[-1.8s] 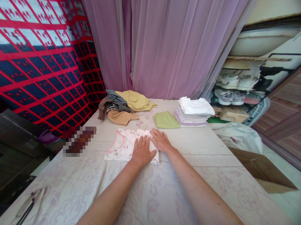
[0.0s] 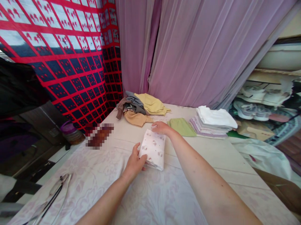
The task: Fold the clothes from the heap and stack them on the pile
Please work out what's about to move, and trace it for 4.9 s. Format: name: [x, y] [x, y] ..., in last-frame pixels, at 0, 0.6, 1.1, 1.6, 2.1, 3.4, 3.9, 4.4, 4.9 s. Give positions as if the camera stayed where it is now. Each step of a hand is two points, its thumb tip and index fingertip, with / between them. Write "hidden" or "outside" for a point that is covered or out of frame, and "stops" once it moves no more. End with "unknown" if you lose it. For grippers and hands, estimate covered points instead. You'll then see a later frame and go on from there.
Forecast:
white printed shirt with pink collar: [153, 149] [152, 150] [159, 149] [166, 150] [164, 150] [165, 150] [165, 150] [166, 150] [164, 152]
left hand: [144, 155]/[139, 144] [143, 154]/[138, 152] [144, 148]/[144, 143] [150, 147]/[147, 143] [151, 152]/[148, 146] [147, 149]/[147, 148] [151, 146]/[147, 150] [154, 144]/[154, 136] [161, 148]/[158, 140]
right hand: [153, 131]/[151, 128] [156, 136]/[159, 138] [169, 140]/[169, 136] [183, 151]/[181, 151] [178, 154]/[179, 148] [182, 153]/[182, 155] [178, 149]/[179, 151] [179, 146]/[180, 139] [170, 148]/[169, 141]

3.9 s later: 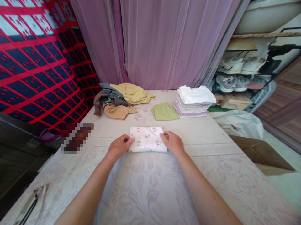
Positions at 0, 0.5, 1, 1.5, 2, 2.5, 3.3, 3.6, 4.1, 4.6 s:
white printed shirt with pink collar: [147, 139] [148, 139] [148, 140] [146, 139] [148, 140] [148, 139] [146, 137] [142, 122] [137, 138] [144, 140]
left hand: [133, 138]/[130, 143] [135, 136]/[135, 128] [144, 137]/[141, 130] [128, 132]/[130, 130] [134, 129]/[133, 129] [135, 139]/[132, 139] [154, 154]/[155, 138] [135, 123]/[136, 117] [124, 145]/[124, 146] [129, 149]/[126, 139]
right hand: [161, 135]/[162, 136] [160, 132]/[161, 125] [152, 135]/[152, 129] [160, 131]/[160, 127] [159, 129]/[158, 128] [157, 130]/[158, 128] [158, 135]/[160, 142] [163, 126]/[160, 130] [156, 137]/[158, 134] unknown

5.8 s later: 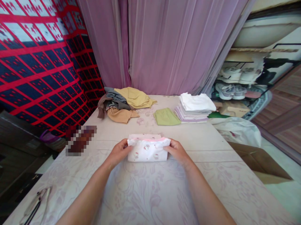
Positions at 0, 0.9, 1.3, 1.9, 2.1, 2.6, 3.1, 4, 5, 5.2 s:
white printed shirt with pink collar: [148, 149] [149, 167] [148, 167] [148, 166] [148, 166] [148, 166] [148, 167] [148, 168] stops
left hand: [134, 146]/[133, 145] [129, 147]/[126, 151] [132, 148]/[130, 152] [130, 145]/[127, 143] [131, 145]/[129, 146] [135, 140]/[133, 143] [132, 143]/[131, 149] [141, 146]/[141, 137] [134, 150]/[133, 152] [134, 155]/[134, 153]
right hand: [163, 147]/[159, 142] [164, 146]/[166, 152] [161, 147]/[163, 151] [161, 143]/[161, 146] [159, 142]/[160, 146] [158, 141]/[158, 143] [157, 142]/[160, 146] [146, 147]/[144, 138] [137, 154]/[135, 155] [139, 155]/[136, 154]

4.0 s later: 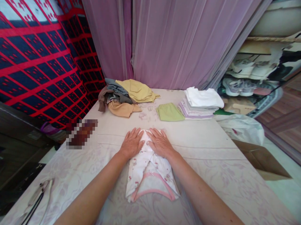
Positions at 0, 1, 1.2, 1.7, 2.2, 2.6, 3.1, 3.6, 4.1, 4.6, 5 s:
left hand: [143, 141]/[143, 132] [136, 145]/[135, 147] [136, 150]/[136, 148] unknown
right hand: [148, 142]/[146, 133] [139, 149]/[138, 150] [141, 150]/[138, 149] [146, 151]/[144, 153] [146, 152]/[143, 150] [141, 153]/[140, 154] [141, 154]/[138, 151] [135, 155]/[134, 152] [138, 153]/[134, 153] [172, 150]/[165, 145] [167, 147]/[164, 146]

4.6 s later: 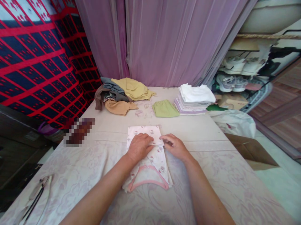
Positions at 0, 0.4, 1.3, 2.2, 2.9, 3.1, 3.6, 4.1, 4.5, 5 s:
left hand: [152, 146]/[153, 142] [154, 145]/[153, 142] [144, 144]/[151, 139] [144, 137]/[145, 139] [143, 143]/[144, 144] [135, 134]/[135, 131] [134, 135]/[134, 130] [150, 151]/[153, 140] [142, 134]/[144, 130] [141, 137]/[140, 128]
right hand: [167, 144]/[160, 140] [162, 141]/[159, 141] [161, 143]/[158, 140] [149, 145]/[147, 145] [157, 142]/[157, 143] [160, 135]/[161, 132] [159, 136]/[159, 131] [155, 139]/[153, 131] [151, 129]/[148, 123] [145, 135]/[144, 126]

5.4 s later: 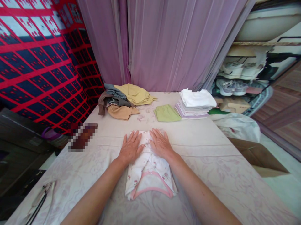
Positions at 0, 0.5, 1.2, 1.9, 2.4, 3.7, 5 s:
white printed shirt with pink collar: [150, 163] [150, 163] [149, 162] [146, 144] [146, 144] [147, 144] [144, 132]
left hand: [143, 146]/[142, 136] [133, 154]/[137, 148] [128, 168]/[135, 166] [133, 141]/[134, 144] [132, 141]/[131, 140] [126, 134]/[128, 130] [132, 128]/[131, 125]
right hand: [149, 142]/[149, 133] [163, 151]/[157, 145] [169, 166]/[161, 164] [162, 143]/[161, 138] [162, 143]/[162, 137] [165, 134]/[161, 132] [157, 129]/[156, 125]

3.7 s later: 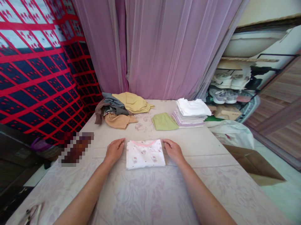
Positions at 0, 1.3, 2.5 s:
white printed shirt with pink collar: [145, 154] [143, 142] [143, 157]
left hand: [124, 144]/[126, 140] [130, 138]/[129, 135] [130, 134]/[129, 132]
right hand: [164, 144]/[160, 141] [156, 138]/[155, 134] [156, 135]/[155, 131]

